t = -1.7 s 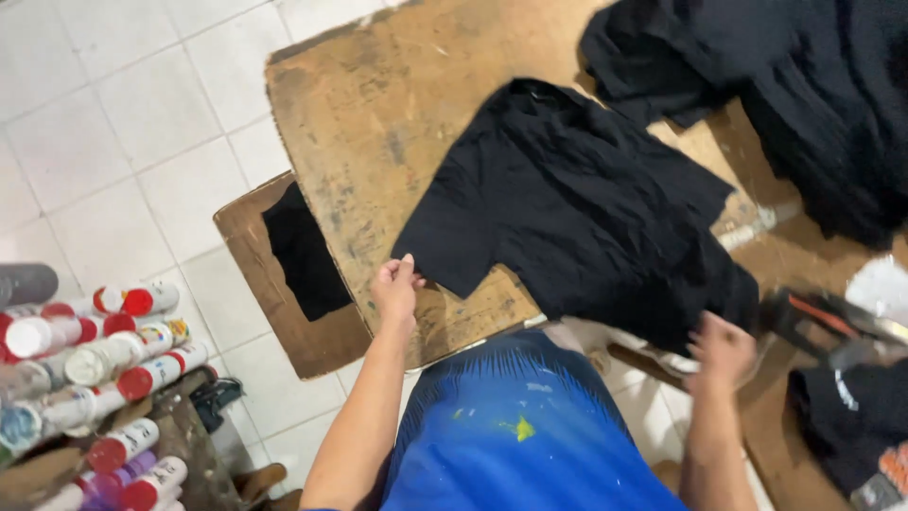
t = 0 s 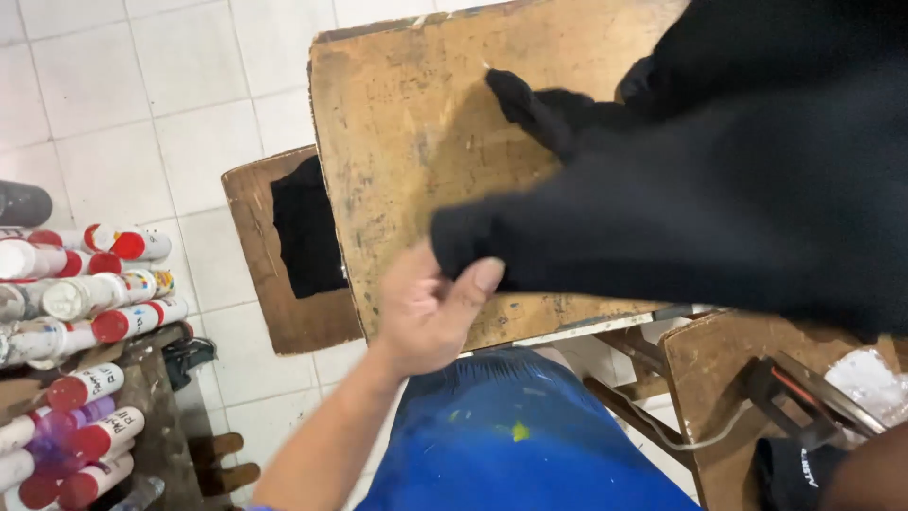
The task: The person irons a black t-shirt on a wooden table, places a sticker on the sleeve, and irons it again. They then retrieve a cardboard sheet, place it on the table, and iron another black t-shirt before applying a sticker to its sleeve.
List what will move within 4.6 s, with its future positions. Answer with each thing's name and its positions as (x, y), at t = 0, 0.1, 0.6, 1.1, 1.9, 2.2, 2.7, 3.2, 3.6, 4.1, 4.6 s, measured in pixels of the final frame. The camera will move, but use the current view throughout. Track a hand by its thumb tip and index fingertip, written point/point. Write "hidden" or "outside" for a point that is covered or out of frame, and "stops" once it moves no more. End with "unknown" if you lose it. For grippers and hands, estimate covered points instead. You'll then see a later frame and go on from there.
black t-shirt: (695, 199) (672, 186) (589, 183) (589, 196) stops
left hand: (490, 270)/(498, 229) (477, 274)/(475, 286) (471, 291)/(456, 260) (470, 308)/(451, 267) (463, 281)/(458, 242) (459, 274)/(456, 238) (458, 277)/(454, 244) (461, 254)/(458, 233) (451, 248)/(446, 249) (492, 308)/(493, 265) (488, 314)/(494, 273)
right hand: (835, 237)/(862, 271) (786, 229)/(816, 262) (635, 253)/(641, 239) (636, 259)/(643, 251) (543, 233)/(544, 228) (544, 210)/(547, 208) (516, 236)/(519, 229) (512, 220)/(518, 223) (519, 220)/(524, 221) (500, 295)/(496, 259) (503, 312)/(504, 272)

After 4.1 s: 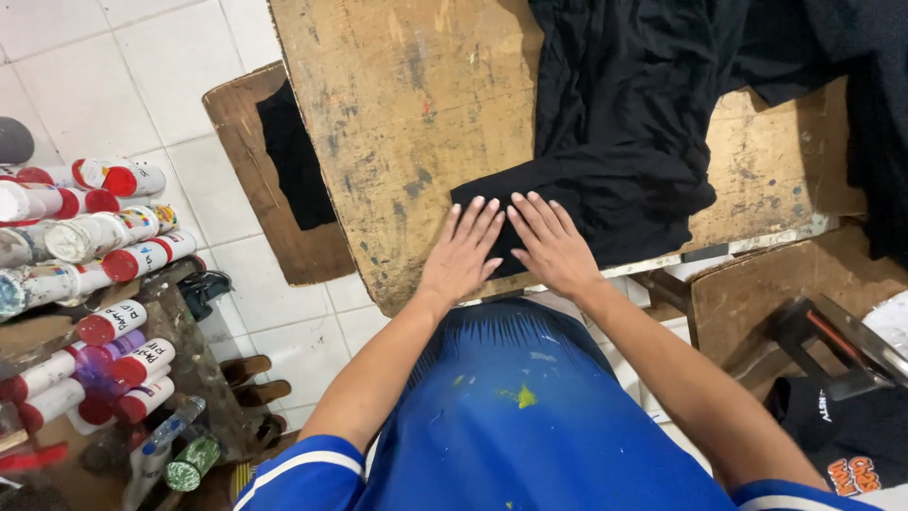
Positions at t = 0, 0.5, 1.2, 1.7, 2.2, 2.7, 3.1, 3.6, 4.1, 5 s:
left hand: (502, 261)/(504, 214) (497, 268)/(505, 223) (498, 257)/(507, 210) (503, 263)/(515, 212) (498, 285)/(509, 204) (471, 298)/(467, 213) (473, 298)/(478, 238) (524, 276)/(529, 222) (542, 274)/(541, 221) (558, 268)/(521, 219)
right hand: (510, 249)/(506, 209) (514, 266)/(516, 223) (529, 279)/(536, 236) (536, 275)/(541, 233) (536, 303)/(540, 259) (491, 283)/(502, 233) (484, 282)/(500, 236) (582, 328)/(585, 299) (903, 442)/(901, 435) (898, 355)/(892, 350)

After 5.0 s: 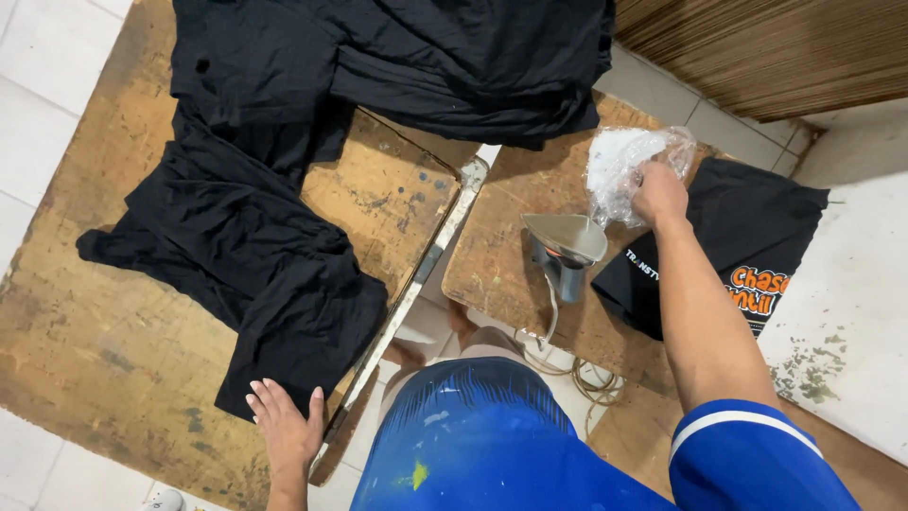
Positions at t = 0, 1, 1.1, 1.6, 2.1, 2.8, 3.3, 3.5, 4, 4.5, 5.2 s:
small logo sticker: hidden hidden hidden (678, 201) (722, 144) (261, 446) (285, 399) (273, 403) stops
right hand: (643, 190)/(638, 190) (659, 187)/(657, 188) (665, 189)/(667, 194) (677, 195)/(675, 204) (755, 166)/(761, 168) (250, 439)/(243, 420) (284, 395)/(289, 392) (270, 400)/(271, 389) (268, 386)/(273, 378) (268, 388)/(273, 380) (265, 393)/(270, 387)

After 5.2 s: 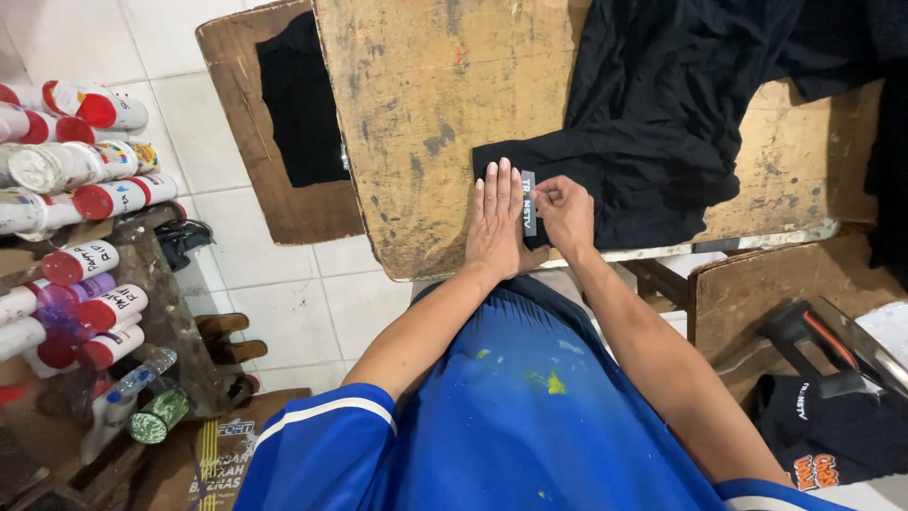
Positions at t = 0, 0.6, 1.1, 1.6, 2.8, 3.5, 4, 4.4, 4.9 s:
left hand: (542, 255)/(515, 172) (518, 249)/(531, 199) (519, 251)/(533, 200) (485, 231)/(487, 185) (508, 229)/(526, 196) (455, 218)/(462, 187) (478, 215)/(486, 186) (527, 217)/(532, 182) (523, 223)/(537, 190)
right hand: (536, 195)/(536, 191) (538, 192)/(538, 192) (547, 250)/(539, 224) (553, 254)/(537, 222) (550, 256)/(537, 222) (551, 256)/(537, 226) (552, 253)/(537, 228) (539, 241)/(545, 217) (538, 236)/(540, 229)

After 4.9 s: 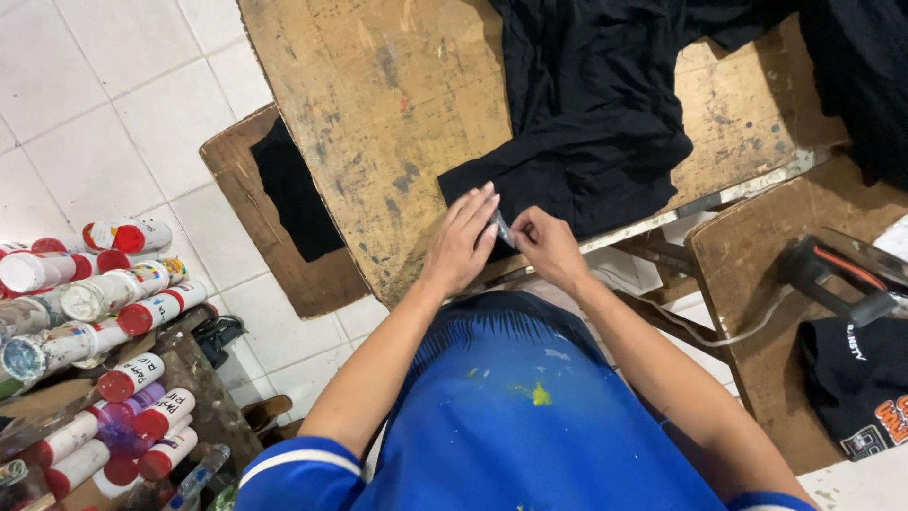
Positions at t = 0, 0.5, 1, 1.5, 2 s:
small logo sticker: (502, 227) (519, 223) (524, 249) (525, 257) (527, 258)
left hand: (495, 229)/(499, 197) (521, 247)/(516, 220) (514, 254)/(514, 245) (520, 257)/(514, 255) (525, 256)/(517, 255)
right hand: (516, 239)/(517, 233) (523, 241)/(520, 236) (548, 255)/(540, 231) (542, 257)/(536, 258) (539, 260)/(538, 261)

